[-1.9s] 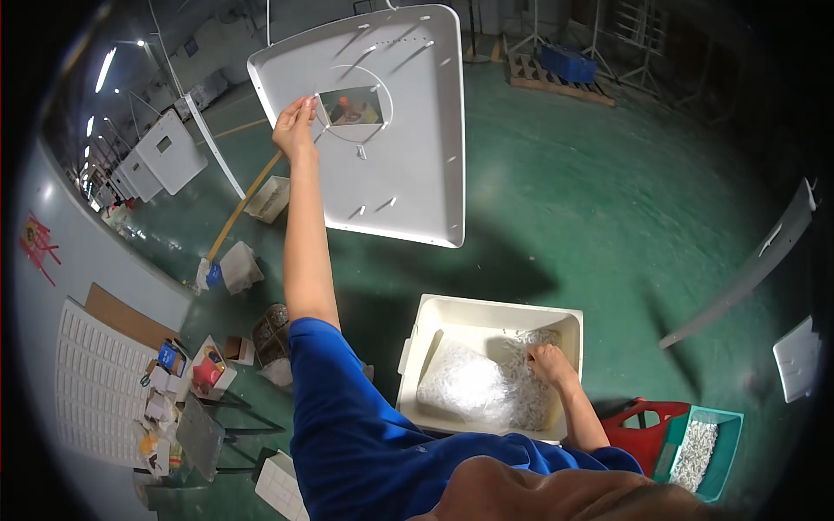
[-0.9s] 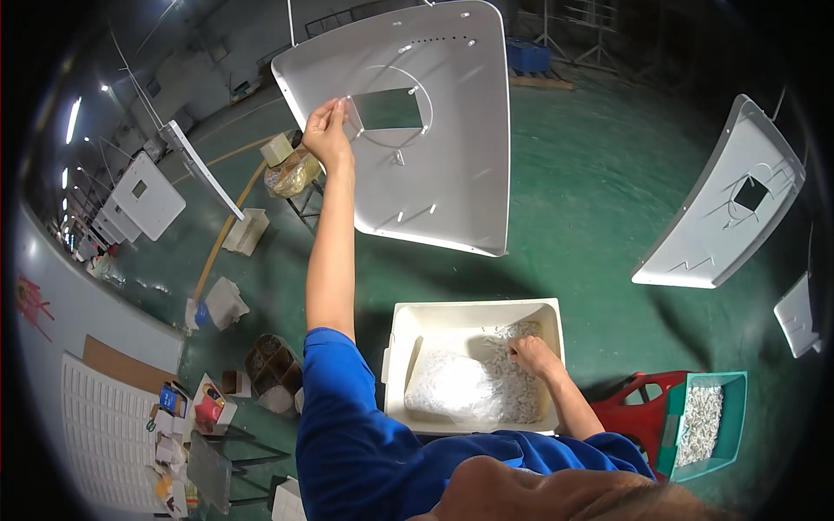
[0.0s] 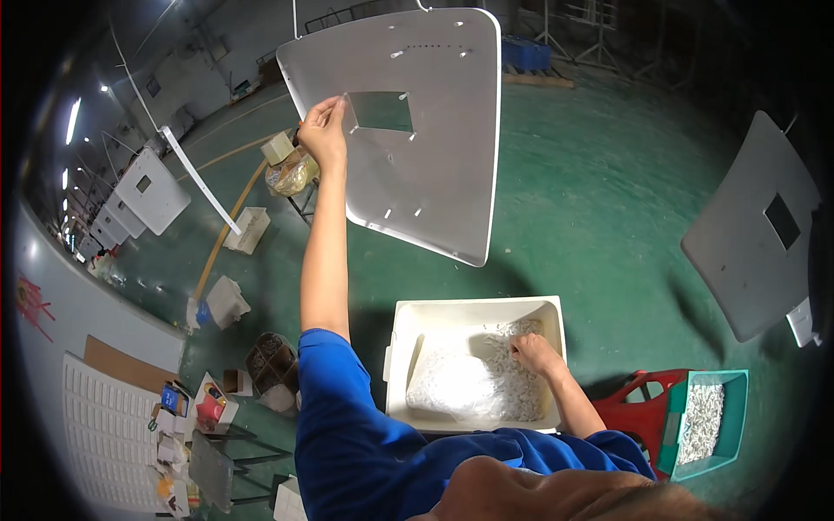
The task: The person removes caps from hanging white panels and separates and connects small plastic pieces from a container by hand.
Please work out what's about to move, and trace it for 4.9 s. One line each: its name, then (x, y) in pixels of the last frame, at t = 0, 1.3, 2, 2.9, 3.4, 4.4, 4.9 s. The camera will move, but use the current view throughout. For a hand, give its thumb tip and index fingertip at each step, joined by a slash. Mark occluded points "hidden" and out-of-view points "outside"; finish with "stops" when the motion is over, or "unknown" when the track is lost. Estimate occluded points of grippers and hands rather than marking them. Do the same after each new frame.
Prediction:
small white plastic cap: (344, 96) (490, 328) (490, 360) hidden hidden hidden hidden
left hand: (341, 102)/(337, 99) (481, 333)/(486, 330) (489, 362)/(491, 360) (489, 357)/(489, 353) (492, 368)/(492, 363) (497, 377)/(497, 372) (495, 376)/(496, 372)
right hand: (515, 353)/(517, 350) (508, 357)/(507, 354) (496, 363)/(495, 358) (493, 360)/(497, 356) (510, 376)/(508, 368) (508, 358)/(505, 350) (499, 344)/(503, 338)

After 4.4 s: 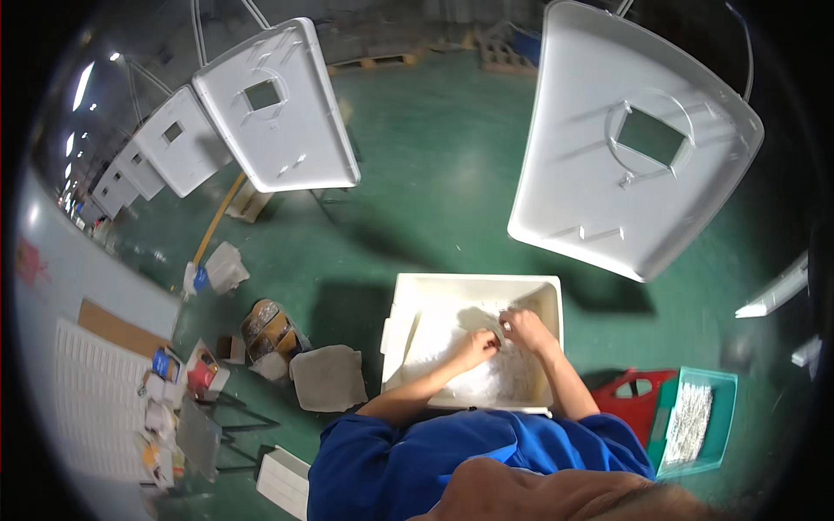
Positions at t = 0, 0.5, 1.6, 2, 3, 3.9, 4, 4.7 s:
small white plastic tube piece: (507, 326) (500, 313) (485, 328) (481, 324) (486, 315) (474, 321) stops
left hand: (495, 349)/(496, 345) (494, 348)/(495, 344) (481, 328)/(482, 326) (476, 326)/(478, 322) (479, 323)/(479, 319) (467, 328)/(468, 323) (467, 326)/(468, 323) (466, 321)/(467, 317)
right hand: (507, 331)/(505, 323) (502, 314)/(506, 309) (491, 324)/(492, 321) (490, 325)/(490, 320) (492, 324)/(489, 314) (478, 332)/(477, 318) (479, 330)/(478, 317) (481, 323)/(484, 325)

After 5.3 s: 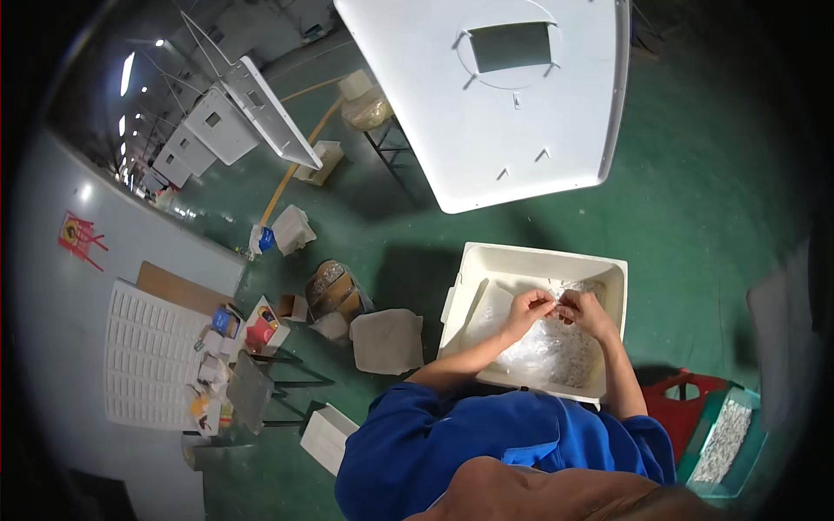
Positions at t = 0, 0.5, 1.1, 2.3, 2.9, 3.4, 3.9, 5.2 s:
handful of white plastic pieces: hidden hidden hidden hidden hidden (729, 445) (704, 465) (527, 304)
left hand: (551, 304)/(552, 303) (556, 301)/(559, 298) (554, 303)/(556, 299) (539, 295)/(538, 293) (536, 301)/(534, 297) (539, 320)/(540, 316) (533, 337)/(535, 333) (536, 333)/(536, 330)
right hand: (559, 309)/(562, 310) (562, 306)/(566, 304) (562, 306)/(565, 302) (547, 305)/(552, 307) (585, 289)/(590, 290) (727, 438)/(727, 440) (702, 460)/(704, 462) (516, 304)/(530, 305)

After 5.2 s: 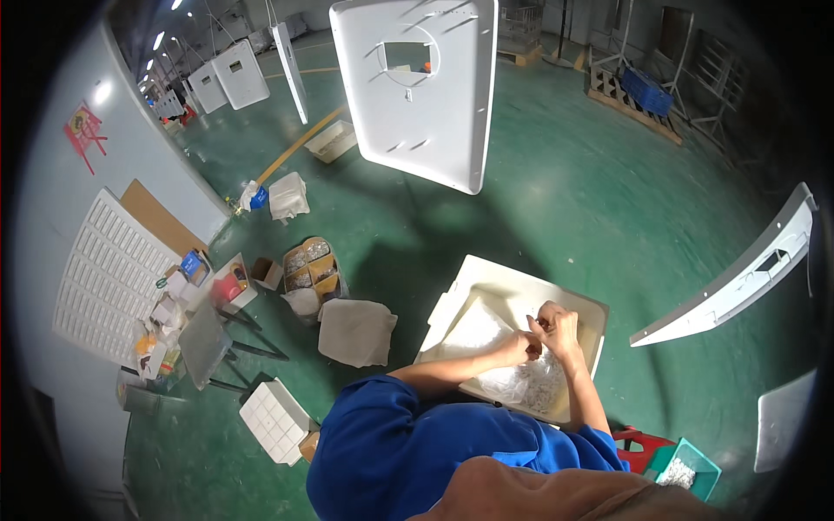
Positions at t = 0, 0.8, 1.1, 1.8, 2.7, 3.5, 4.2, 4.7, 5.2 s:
left hand: (535, 354)/(536, 351) (534, 332)/(537, 329) (531, 325)/(532, 322) (528, 324)/(527, 321) (530, 316)/(529, 312) (516, 300)/(519, 296) (518, 304)/(516, 302) (519, 330)/(524, 323) (521, 327)/(525, 323)
right hand: (532, 321)/(545, 325) (537, 314)/(546, 321) (538, 308)/(543, 318) (537, 307)/(538, 322) (540, 305)/(531, 321) (535, 308)/(534, 330) (500, 345)/(507, 352) (505, 348)/(506, 350) (506, 346)/(508, 348)

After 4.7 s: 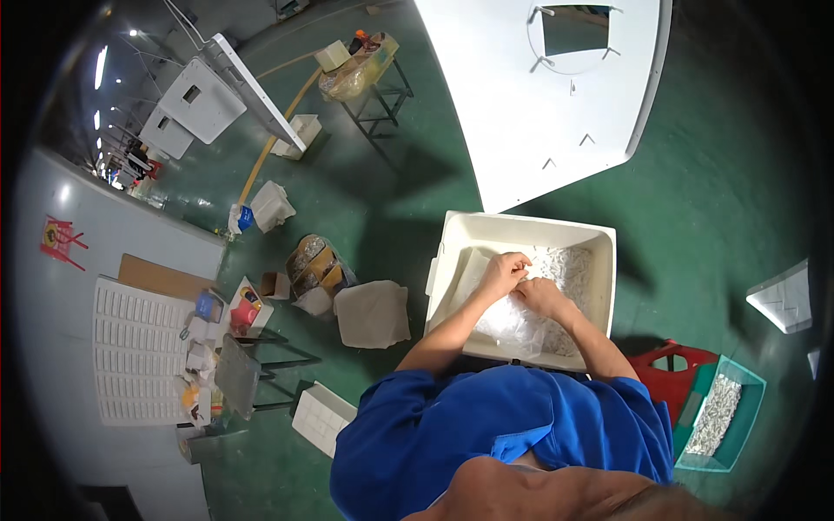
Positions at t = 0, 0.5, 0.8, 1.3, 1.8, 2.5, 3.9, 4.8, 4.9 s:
small white plastic cap: hidden hidden hidden hidden hidden hidden (348, 123) (374, 112) (380, 108)
left hand: (525, 273)/(528, 265) (527, 269)/(530, 265) (527, 271)/(529, 267) (518, 267)/(520, 261) (514, 262)/(513, 257) (516, 236)/(514, 232) (345, 123)/(341, 123) (369, 111)/(364, 112) (374, 107)/(370, 108)

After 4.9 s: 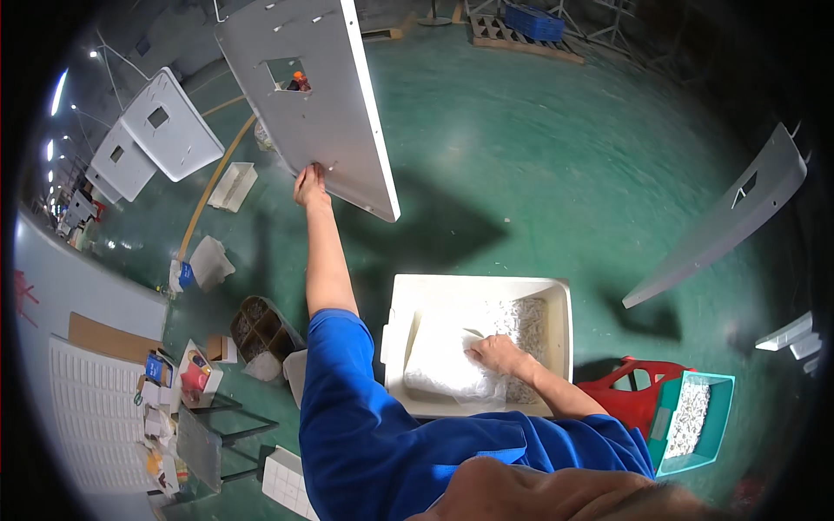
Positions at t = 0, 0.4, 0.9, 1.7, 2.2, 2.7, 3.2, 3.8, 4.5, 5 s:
small white plastic cap: (317, 165) (339, 155) (354, 155) (380, 168) (397, 180) (412, 182) (442, 157) (492, 155) hidden hidden
left hand: (310, 165)/(306, 166) (336, 153)/(332, 153) (350, 155)/(347, 153) (376, 169)/(373, 166) (392, 181)/(390, 176) (413, 184)/(409, 180) (446, 158)/(440, 155) (494, 157)/(489, 154) (310, 497)/(191, 502) unknown

